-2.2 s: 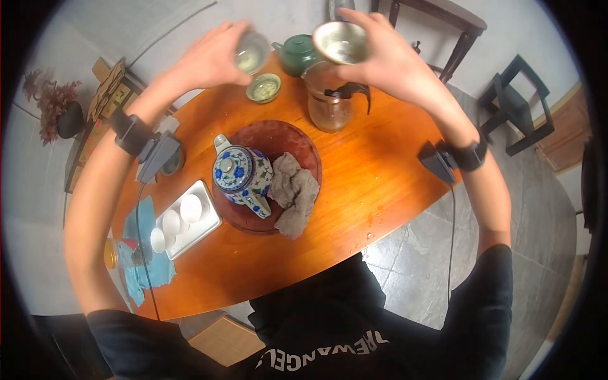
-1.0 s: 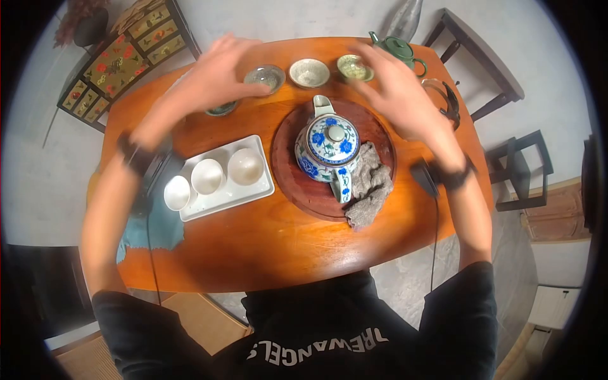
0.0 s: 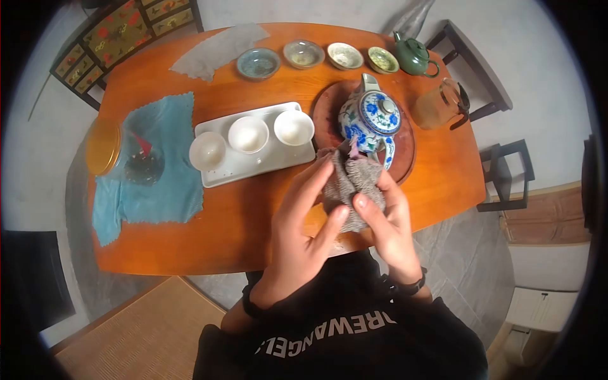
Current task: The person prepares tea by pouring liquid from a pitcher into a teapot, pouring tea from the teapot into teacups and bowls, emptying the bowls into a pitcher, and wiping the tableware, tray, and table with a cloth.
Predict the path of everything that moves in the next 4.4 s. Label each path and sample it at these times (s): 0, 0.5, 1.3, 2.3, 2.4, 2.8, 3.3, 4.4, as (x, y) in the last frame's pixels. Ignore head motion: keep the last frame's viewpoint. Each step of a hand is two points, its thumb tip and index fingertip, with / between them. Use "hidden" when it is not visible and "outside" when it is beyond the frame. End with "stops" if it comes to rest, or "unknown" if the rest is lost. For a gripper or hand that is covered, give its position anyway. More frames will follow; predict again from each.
crumpled grey-brown cloth: (353, 188) (318, 181) (301, 137) (328, 105) (322, 114) (296, 135) (293, 167) (273, 220)
left hand: (345, 210)/(330, 162) (305, 197)/(303, 178) (288, 142)/(287, 98) (296, 149)/(282, 81) (314, 154)/(293, 86) (247, 151)/(254, 106) (234, 159)/(249, 118) (236, 222)/(233, 206)
right hand: (352, 197)/(349, 176) (301, 210)/(307, 172) (297, 152)/(302, 133) (326, 93)/(318, 99) (334, 97)/(311, 104) (351, 159)/(357, 92) (297, 173)/(276, 126) (286, 204)/(273, 180)

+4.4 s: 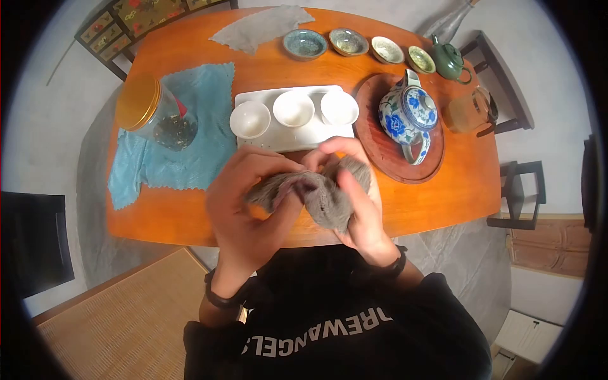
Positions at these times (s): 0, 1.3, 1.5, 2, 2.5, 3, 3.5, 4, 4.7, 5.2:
crumpled grey-brown cloth: (318, 193) (296, 83) (255, 103) (239, 127) (291, 19) (301, 46) (346, 40) (367, 24) (405, 37) (417, 60)
left hand: (284, 189)/(286, 171) (298, 131)/(273, 60) (260, 144)/(218, 80) (260, 134)/(213, 83) (263, 142)/(226, 83) (288, 71)/(282, 33) (323, 59)/(321, 21) (332, 52)/(331, 16) (383, 62)/(385, 33) (417, 70)/(410, 47)
right hand: (341, 175)/(329, 151) (295, 84)/(295, 75) (258, 102)/(249, 92) (243, 122)/(236, 121) (281, 16)/(274, 17) (305, 43)/(301, 41) (353, 50)/(342, 36) (371, 35)/(360, 29) (411, 44)/(401, 41) (416, 63)/(409, 53)

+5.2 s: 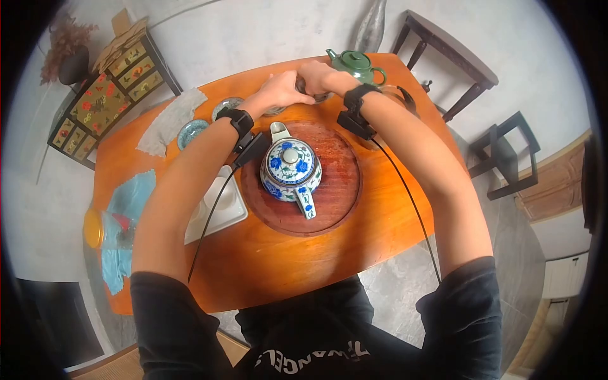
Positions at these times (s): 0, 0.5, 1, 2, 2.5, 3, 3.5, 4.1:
crumpled grey-brown cloth: (312, 91) (304, 103) (299, 134) (308, 136) (315, 227) (339, 211) (364, 220) (310, 146)
blue and white floral teapot: (291, 169) (291, 169) (291, 169) (288, 168) (270, 195) (221, 199) (278, 184) (272, 182)
left hand: (312, 103)/(302, 80) (283, 86)/(281, 56) (305, 226)/(306, 204) (299, 210)/(303, 213) (278, 265)/(286, 263) (238, 252)/(246, 252) (284, 227)/(288, 232) (273, 223)/(278, 221)
right hand: (311, 95)/(303, 87) (301, 96)/(299, 87) (310, 163)/(309, 142) (302, 123)/(290, 114) (314, 179)/(283, 167) (361, 193)/(345, 166) (378, 220)/(380, 202) (317, 146)/(309, 138)

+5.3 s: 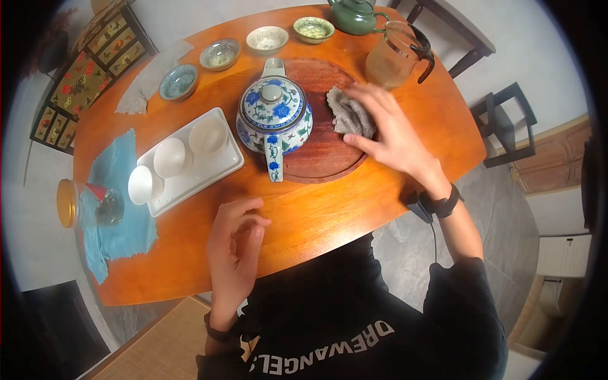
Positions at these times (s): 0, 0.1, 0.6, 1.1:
crumpled grey-brown cloth: (350, 113) (347, 120) (391, 110) (392, 121)
left hand: (259, 228)/(259, 204) (269, 226)/(269, 199) (302, 227)/(304, 195) (294, 234)/(301, 206)
right hand: (352, 129)/(352, 98) (354, 140)/(355, 114) (400, 121)/(401, 101) (410, 133)/(402, 116)

